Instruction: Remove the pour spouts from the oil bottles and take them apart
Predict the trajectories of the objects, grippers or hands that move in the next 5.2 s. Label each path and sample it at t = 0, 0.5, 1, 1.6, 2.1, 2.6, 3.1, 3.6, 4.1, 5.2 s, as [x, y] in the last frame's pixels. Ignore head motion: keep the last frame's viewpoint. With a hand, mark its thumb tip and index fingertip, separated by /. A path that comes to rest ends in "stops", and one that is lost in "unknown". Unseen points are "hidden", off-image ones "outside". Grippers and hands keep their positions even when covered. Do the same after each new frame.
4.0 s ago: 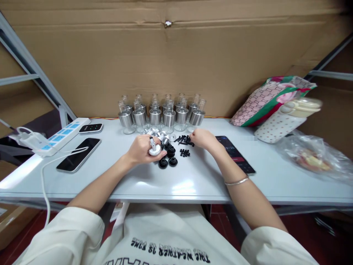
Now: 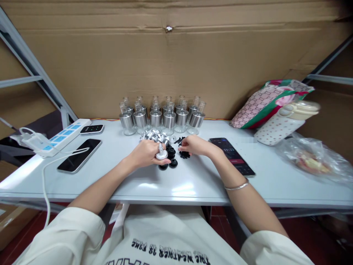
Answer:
silver metal pour spout: [162, 153] [162, 153] [161, 153] [161, 152] [161, 152] [161, 153] [161, 152] [161, 152] [161, 150] [163, 140]
left hand: [170, 161]/[162, 153] [171, 161]/[161, 154] [170, 160]/[161, 153] [170, 159]/[160, 153] [170, 159]/[160, 153] [170, 159]/[160, 153] [170, 159]/[160, 154] [170, 160]/[159, 155] [166, 159]/[153, 158] [164, 145]/[164, 137]
right hand: [179, 150]/[187, 153] [182, 151]/[182, 153] [182, 152]/[186, 155] [179, 153]/[182, 153] [180, 157]/[183, 152] [186, 158]/[185, 149] [189, 158]/[187, 148] [179, 147]/[182, 146] [163, 149]/[164, 152] [169, 136]/[168, 142]

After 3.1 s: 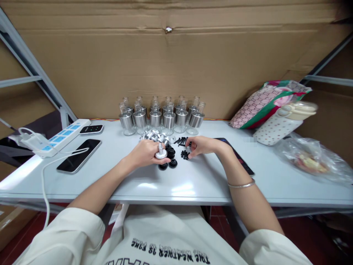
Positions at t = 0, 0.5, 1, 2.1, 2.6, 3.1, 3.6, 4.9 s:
silver metal pour spout: [161, 152] [160, 152] [160, 150] [163, 140] [163, 138] [159, 151] [159, 147] [162, 136]
left hand: [170, 159]/[159, 154] [170, 160]/[159, 155] [166, 159]/[153, 158] [164, 145]/[163, 137] [163, 142]/[158, 143] [161, 141]/[156, 149] [153, 142]/[155, 145] [158, 135]/[159, 134]
right hand: [188, 158]/[186, 148] [178, 147]/[182, 146] [162, 149]/[164, 152] [169, 136]/[168, 142] [170, 139]/[168, 135] [164, 142]/[164, 142] [159, 157]/[161, 151] [168, 130]/[170, 148]

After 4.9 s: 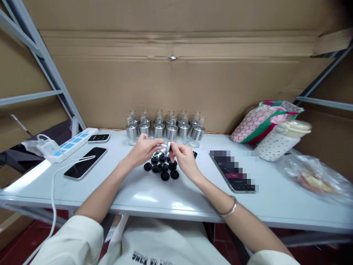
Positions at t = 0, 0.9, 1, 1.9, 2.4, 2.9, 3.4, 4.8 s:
left hand: [162, 146]/[163, 145] [160, 144]/[161, 147] [160, 144]/[161, 148] [161, 139]/[156, 151] [163, 143]/[158, 154] [163, 145]/[157, 156] [163, 147]/[161, 151] [162, 146]/[158, 157]
right hand: [171, 141]/[173, 158] [169, 148]/[169, 148] [169, 149]/[168, 148] [173, 146]/[171, 142] [174, 143]/[174, 152] [172, 149]/[173, 147] [172, 145]/[173, 147] [172, 148]/[171, 147]

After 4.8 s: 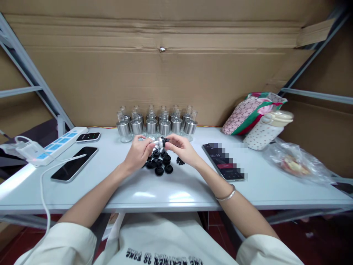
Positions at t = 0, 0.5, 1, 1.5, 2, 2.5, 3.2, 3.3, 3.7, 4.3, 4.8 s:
left hand: [154, 143]/[151, 153] [159, 145]/[155, 152] [155, 143]/[154, 150] [156, 140]/[157, 148] [155, 140]/[155, 145] [155, 137]/[152, 152] [156, 139]/[154, 151] [156, 138]/[153, 152] [156, 138]/[156, 149] [156, 144]/[158, 141] [155, 141]/[153, 151]
right hand: [164, 144]/[164, 142] [166, 143]/[165, 138] [164, 143]/[165, 140] [167, 139]/[167, 137] [166, 142]/[164, 138] [166, 143]/[161, 139] [165, 143]/[164, 138] [165, 144]/[164, 139] [167, 139]/[167, 135] [166, 138]/[167, 147] [165, 142]/[165, 140]

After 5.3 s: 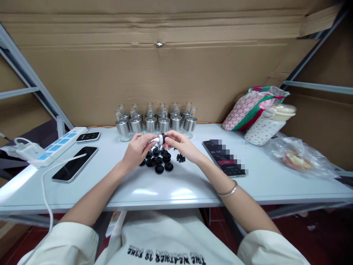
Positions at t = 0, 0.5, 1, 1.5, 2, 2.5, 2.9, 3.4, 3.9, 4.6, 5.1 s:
left hand: [155, 142]/[157, 138] [154, 141]/[156, 138] [153, 139]/[151, 148] [155, 142]/[153, 145] [156, 144]/[153, 145] [158, 147]/[155, 146] [159, 149]/[156, 145] [155, 141]/[154, 145] [158, 144]/[157, 146] [156, 144]/[153, 150] [157, 145]/[154, 149]
right hand: [164, 139]/[164, 139] [165, 138]/[164, 140] [165, 143]/[165, 137] [166, 139]/[166, 136] [166, 138]/[166, 132] [167, 137]/[169, 131] [167, 138]/[167, 133] [164, 143]/[167, 135] [165, 138]/[168, 134] [165, 140]/[163, 133] [167, 140]/[166, 137]

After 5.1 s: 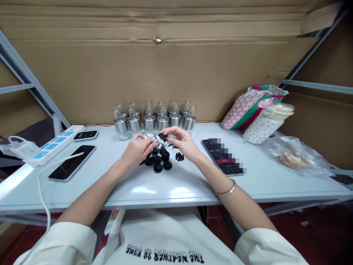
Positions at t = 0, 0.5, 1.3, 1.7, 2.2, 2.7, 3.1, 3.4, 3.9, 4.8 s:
silver metal pour spout: [158, 140] [158, 140] [159, 143] [158, 144] [157, 146] [150, 137] [151, 140] [151, 140] [150, 140] [141, 127]
black round spout stopper: [163, 137] [163, 137] [165, 141] [162, 144] [160, 148] [157, 151] [157, 150] [157, 151] [158, 150] [170, 132]
left hand: [155, 143]/[152, 148] [155, 144]/[153, 147] [159, 150]/[156, 147] [159, 149]/[155, 149] [157, 147]/[155, 147] [152, 139]/[151, 139] [150, 143]/[151, 142] [149, 145]/[151, 143] [148, 143]/[151, 140] [141, 133]/[142, 133]
right hand: [165, 139]/[165, 136] [166, 137]/[169, 139] [164, 138]/[166, 132] [162, 142]/[164, 137] [163, 156]/[155, 144] [161, 156]/[155, 152] [162, 153]/[156, 152] [161, 155]/[156, 150] [162, 153]/[158, 151] [172, 137]/[168, 129]

